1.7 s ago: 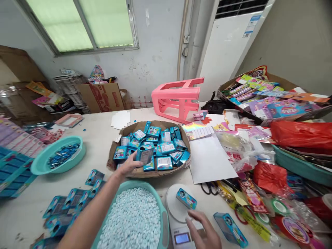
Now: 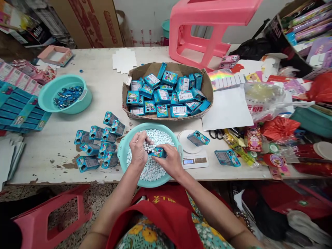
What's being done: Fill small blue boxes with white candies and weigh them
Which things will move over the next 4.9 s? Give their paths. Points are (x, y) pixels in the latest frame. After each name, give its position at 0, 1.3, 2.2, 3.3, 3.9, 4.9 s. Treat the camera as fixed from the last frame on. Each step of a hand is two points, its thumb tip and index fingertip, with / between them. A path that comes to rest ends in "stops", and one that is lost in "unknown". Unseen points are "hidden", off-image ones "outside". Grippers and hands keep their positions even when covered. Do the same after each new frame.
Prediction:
small blue candy box: (157, 152) (180, 153) (162, 158) (163, 153) (178, 156) (191, 137)
left hand: (145, 132)/(146, 140) (164, 145)/(162, 142) (148, 137)/(147, 138) (150, 134)/(151, 137) (154, 143)/(153, 143) (181, 142)/(177, 132)
right hand: (153, 156)/(156, 148) (174, 156)/(179, 147) (157, 159)/(159, 152) (157, 157)/(160, 149) (170, 163)/(171, 152) (197, 143)/(207, 133)

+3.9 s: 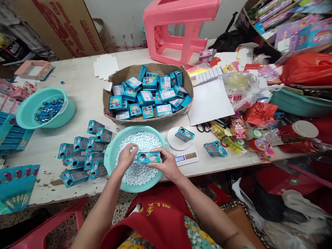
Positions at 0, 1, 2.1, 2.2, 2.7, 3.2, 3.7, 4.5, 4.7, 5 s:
small blue candy box: (185, 134) (185, 134) (185, 134) (185, 134) (185, 134) (185, 134) (185, 134) (174, 134) (154, 142) (148, 144)
small blue candy box: (149, 158) (159, 141) (158, 154) (159, 154) (161, 154) (215, 163) stops
left hand: (137, 146)/(137, 147) (160, 142)/(156, 133) (139, 141)/(141, 143) (139, 141)/(141, 143) (145, 141)/(147, 142) (145, 143)/(145, 143) (145, 143)/(146, 140) (139, 124)/(143, 132) (132, 119)/(140, 130) (129, 125)/(137, 129)
right hand: (149, 165)/(152, 153) (178, 140)/(187, 129) (153, 161)/(158, 152) (155, 160)/(159, 152) (160, 162)/(163, 155) (213, 166)/(217, 161) (211, 163)/(220, 163) (172, 139)/(175, 133) (153, 147)/(155, 140) (146, 149)/(148, 141)

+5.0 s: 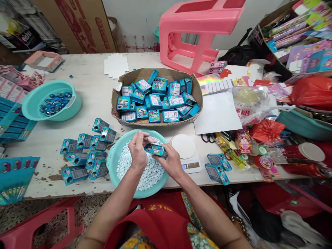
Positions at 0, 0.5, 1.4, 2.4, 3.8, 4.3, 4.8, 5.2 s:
small blue candy box: (156, 150) (192, 143) (190, 144) (158, 154) (36, 160) (52, 142) stops
bunch of small blue candy boxes: (85, 157) (85, 157) (85, 157) (85, 157) (85, 157) (82, 159) (79, 154) (69, 152)
left hand: (142, 131)/(149, 135) (155, 154)/(152, 152) (135, 135)/(137, 138) (143, 152)/(148, 153) (33, 163)/(23, 162) (55, 176)/(43, 167) (71, 168)/(56, 158) (63, 167)/(54, 151)
right hand: (154, 155)/(157, 147) (188, 147)/(195, 143) (203, 155)/(204, 152) (156, 158)/(159, 150) (81, 221)/(96, 183) (92, 177)/(102, 153) unknown

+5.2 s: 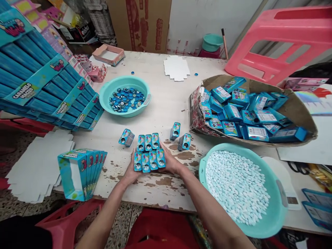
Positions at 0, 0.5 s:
bunch of small blue candy boxes: (149, 153) (139, 148)
left hand: (147, 170)/(133, 148) (136, 161)/(118, 145)
right hand: (158, 172)/(160, 141) (146, 165)/(150, 136)

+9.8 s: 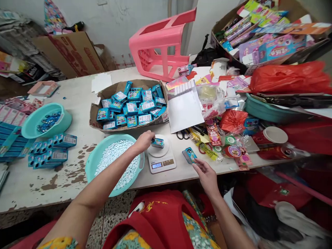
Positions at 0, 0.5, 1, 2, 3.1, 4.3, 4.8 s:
small blue candy box: (158, 142) (158, 142) (158, 142) hidden (68, 152) stops
small blue candy box: (190, 155) (190, 155) (190, 155) (176, 152) (157, 145) (130, 152) (91, 144)
left hand: (150, 140)/(154, 140) (144, 136)/(145, 135) (148, 141)/(148, 135) unknown
right hand: (194, 164)/(195, 159) (206, 164)/(208, 160) (202, 167)/(205, 163) (170, 151)/(178, 148) (175, 157)/(179, 154) (123, 156)/(124, 148) (114, 133)/(118, 119)

